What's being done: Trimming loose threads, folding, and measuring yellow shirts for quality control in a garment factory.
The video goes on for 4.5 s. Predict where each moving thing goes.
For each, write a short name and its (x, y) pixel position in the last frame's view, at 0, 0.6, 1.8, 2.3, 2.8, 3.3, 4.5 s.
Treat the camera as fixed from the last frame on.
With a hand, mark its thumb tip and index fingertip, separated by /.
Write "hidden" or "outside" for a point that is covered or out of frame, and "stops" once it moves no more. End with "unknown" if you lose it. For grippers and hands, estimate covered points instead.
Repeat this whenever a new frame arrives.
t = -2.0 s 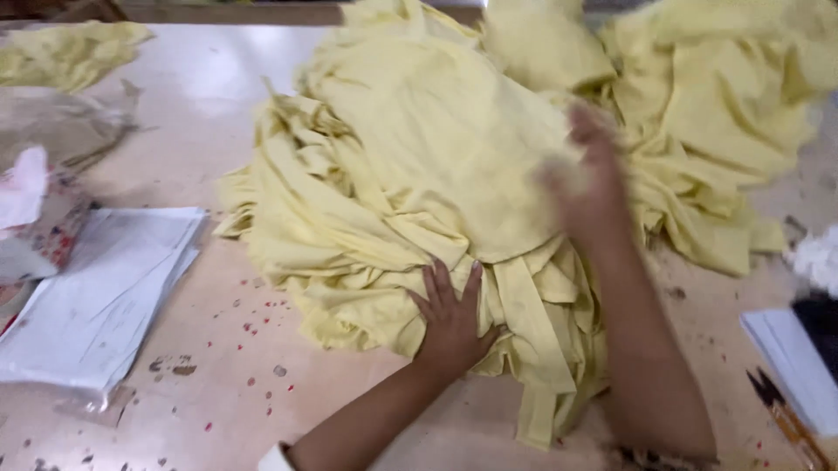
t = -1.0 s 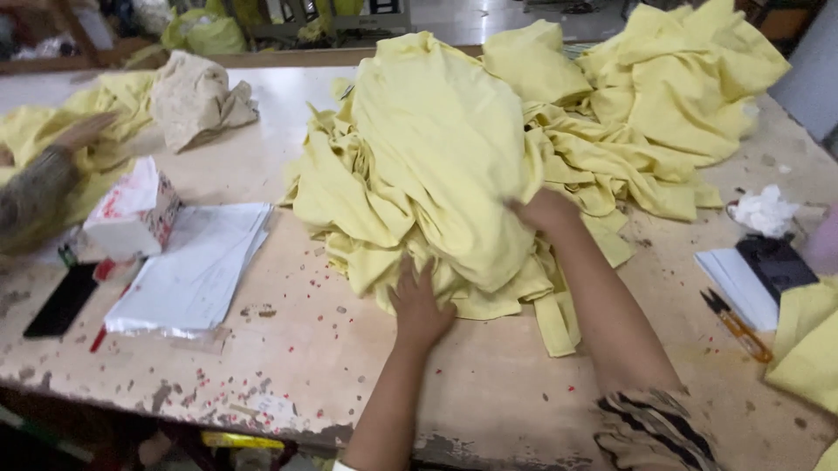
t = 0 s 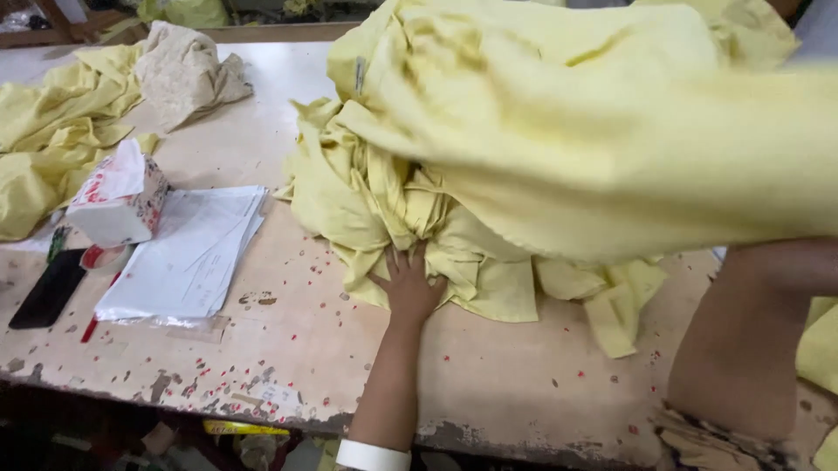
pile of yellow shirts: (412, 203) (443, 163) (398, 154) (378, 147) (377, 151) (348, 147) (390, 129)
crumpled yellow shirt: (563, 131) (476, 171) (387, 114) (334, 119) (360, 121) (360, 121) hidden
yellow long-sleeved shirt: (639, 134) (639, 134) (606, 175) (567, 196) (562, 180) (524, 277) (516, 254)
left hand: (444, 278)/(425, 241) (473, 261)/(427, 211) (465, 155)/(461, 116) (398, 146)/(397, 116) (457, 256)/(444, 216) (398, 231)/(391, 195) (831, 281)/(812, 256)
right hand: (703, 207)/(691, 205) (557, 144)/(610, 136) (504, 167)/(515, 155) (567, 148)/(580, 145) (609, 123)/(618, 114) (614, 222)/(610, 209) outside

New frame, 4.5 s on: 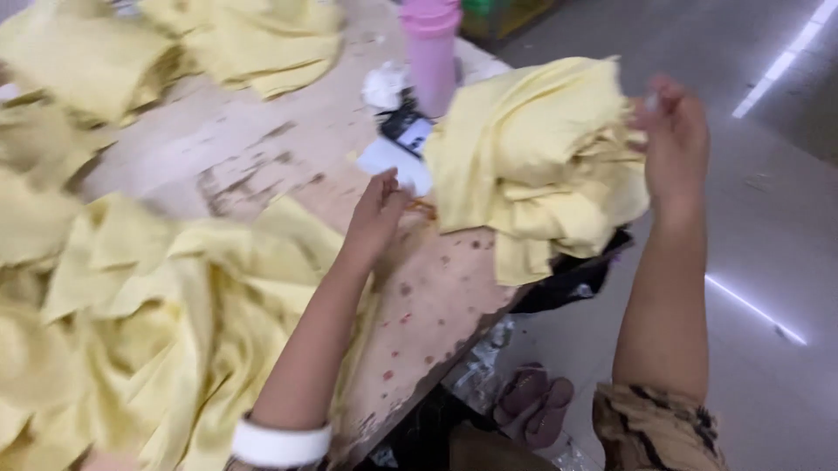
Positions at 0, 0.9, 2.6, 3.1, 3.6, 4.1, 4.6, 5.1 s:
bundle of yellow shirts: (543, 164) (542, 173) (285, 331) outside hidden hidden hidden hidden
left hand: (410, 193)/(398, 173) (530, 151)/(491, 167) outside/(189, 403) unknown
right hand: (622, 122)/(616, 110) (536, 160)/(587, 146) unknown

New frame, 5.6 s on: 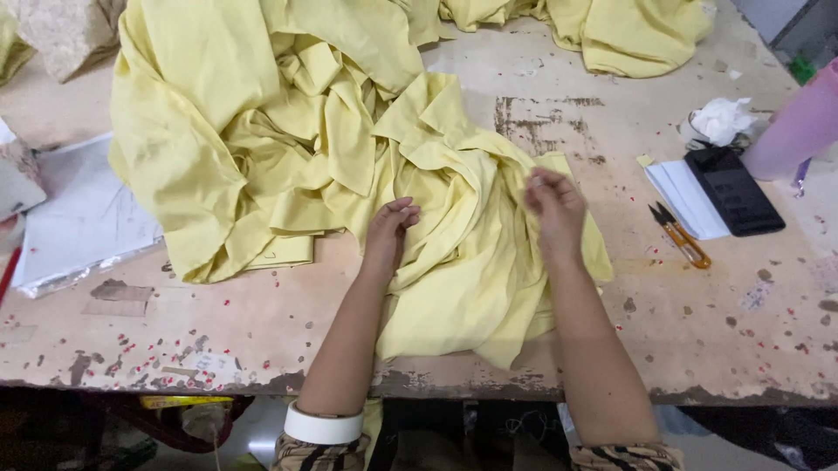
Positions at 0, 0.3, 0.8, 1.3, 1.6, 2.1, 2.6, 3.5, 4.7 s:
yellow long-sleeved shirt: (478, 235) (481, 233) (495, 224) (495, 224) (495, 224) (496, 278) (504, 328) (447, 293) (425, 313)
orange thread snips: (681, 235) (681, 235) (678, 223) (709, 227) (686, 202) (701, 208) stops
left hand: (405, 211)/(406, 198) (420, 210)/(423, 198) (423, 210)/(427, 198) (424, 214)/(427, 201) (425, 217)/(428, 204) (459, 300)/(448, 261) (426, 226)/(390, 212) (364, 300)/(358, 252) (453, 298)/(452, 255)
right hand: (533, 185)/(531, 172) (563, 184)/(566, 166) (670, 255)/(680, 238) (717, 249)/(709, 241) (701, 215)/(694, 210) (589, 269)/(589, 262) (590, 247)/(587, 235) (506, 142)/(502, 128) (690, 235)/(685, 219)

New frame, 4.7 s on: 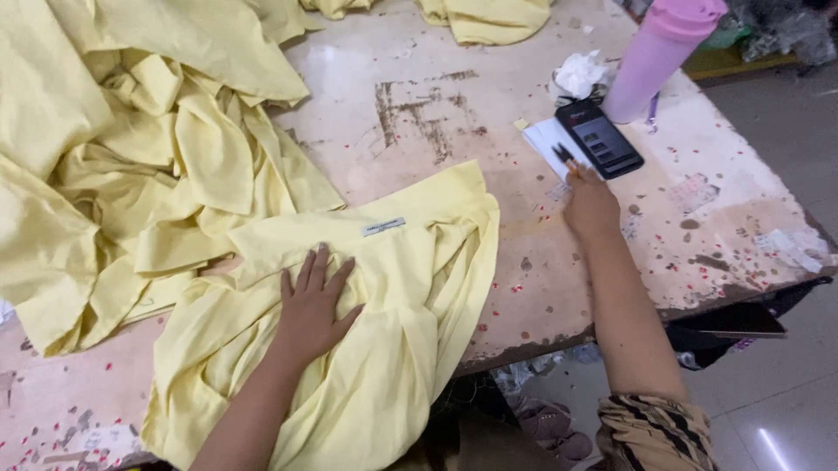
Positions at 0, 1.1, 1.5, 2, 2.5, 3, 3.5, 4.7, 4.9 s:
pile of yellow shirts: (124, 144) (75, 112) (46, 96) (64, 121) stops
yellow long-sleeved shirt: (340, 327) (425, 309) (407, 293) (402, 323) (435, 215) (404, 292) (408, 279) (382, 291) (365, 312)
left hand: (361, 307)/(352, 263) (236, 192)/(231, 164) (165, 181)/(172, 159) (223, 196)/(199, 177) (198, 176)/(205, 113) (299, 197)/(288, 213) (313, 197)/(266, 179) (347, 292)/(329, 238) (317, 318)/(302, 246)
right hand: (573, 192)/(567, 178) (494, 187)/(504, 169) (471, 202)/(478, 183) (471, 239)/(481, 214) (623, 35)/outside (595, 261)/(580, 237) (607, 226)/(599, 203) (547, 298)/(555, 293) (565, 338)/(567, 341)

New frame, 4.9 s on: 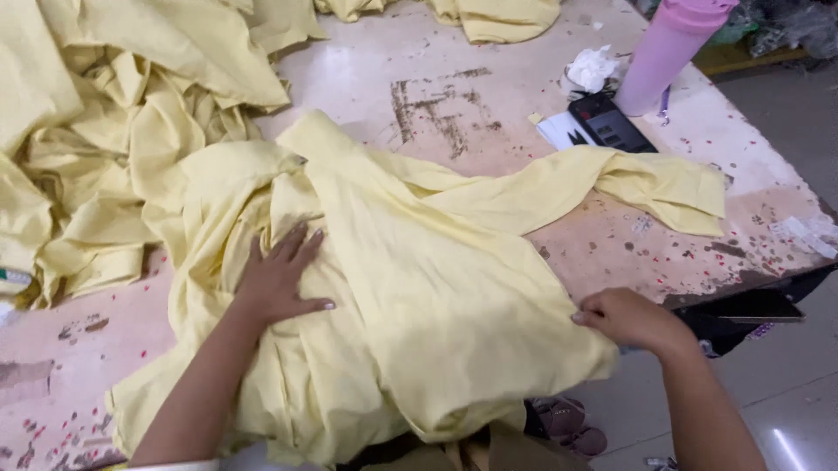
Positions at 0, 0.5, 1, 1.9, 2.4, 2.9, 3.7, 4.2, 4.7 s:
yellow long-sleeved shirt: (386, 294) (401, 277) (393, 278) (365, 264) (413, 244) (422, 248) (403, 254) (401, 255) (397, 249)
left hand: (341, 300)/(326, 233) (428, 341)/(428, 283) (443, 353)/(444, 286) (222, 320)/(215, 296) (404, 356)/(404, 341) (297, 305)/(281, 320) (329, 269)/(308, 230) (430, 314)/(418, 291) (436, 335)/(429, 277)
right hand: (579, 312)/(580, 317) (521, 151)/(520, 138) (368, 171)/(369, 138) (259, 90)/(256, 90) (379, 125)/(390, 125) (354, 167)/(357, 139) (407, 142)/(404, 121) (401, 151)/(395, 155) (386, 161)/(386, 159)

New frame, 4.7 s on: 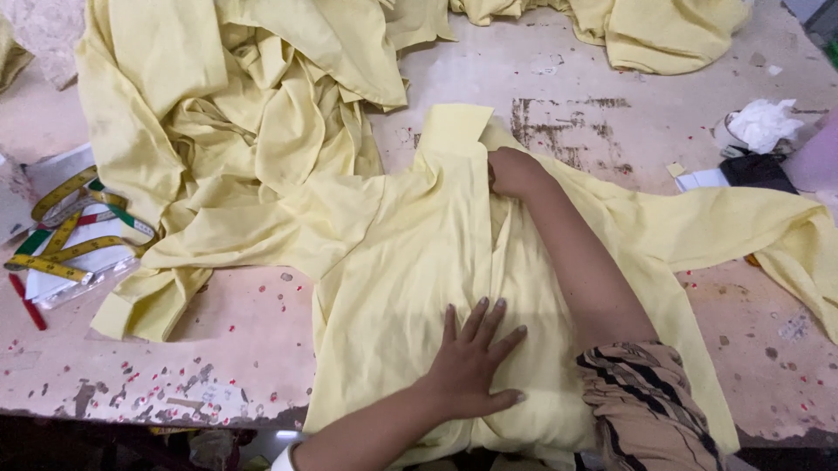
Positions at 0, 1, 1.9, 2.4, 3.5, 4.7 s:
yellow long-sleeved shirt: (491, 288) (477, 278) (502, 309) (499, 300) (498, 284) (502, 287)
left hand: (521, 401)/(524, 332) (498, 385)/(489, 335) (482, 401)/(475, 380) (516, 405)/(501, 338) (487, 372)/(492, 356) (498, 380)/(508, 350)
right hand: (495, 187)/(497, 185) (516, 172)/(511, 166) (506, 430)/(500, 416) (645, 335)/(655, 294) (481, 168)/(483, 167) (485, 165)/(495, 150)

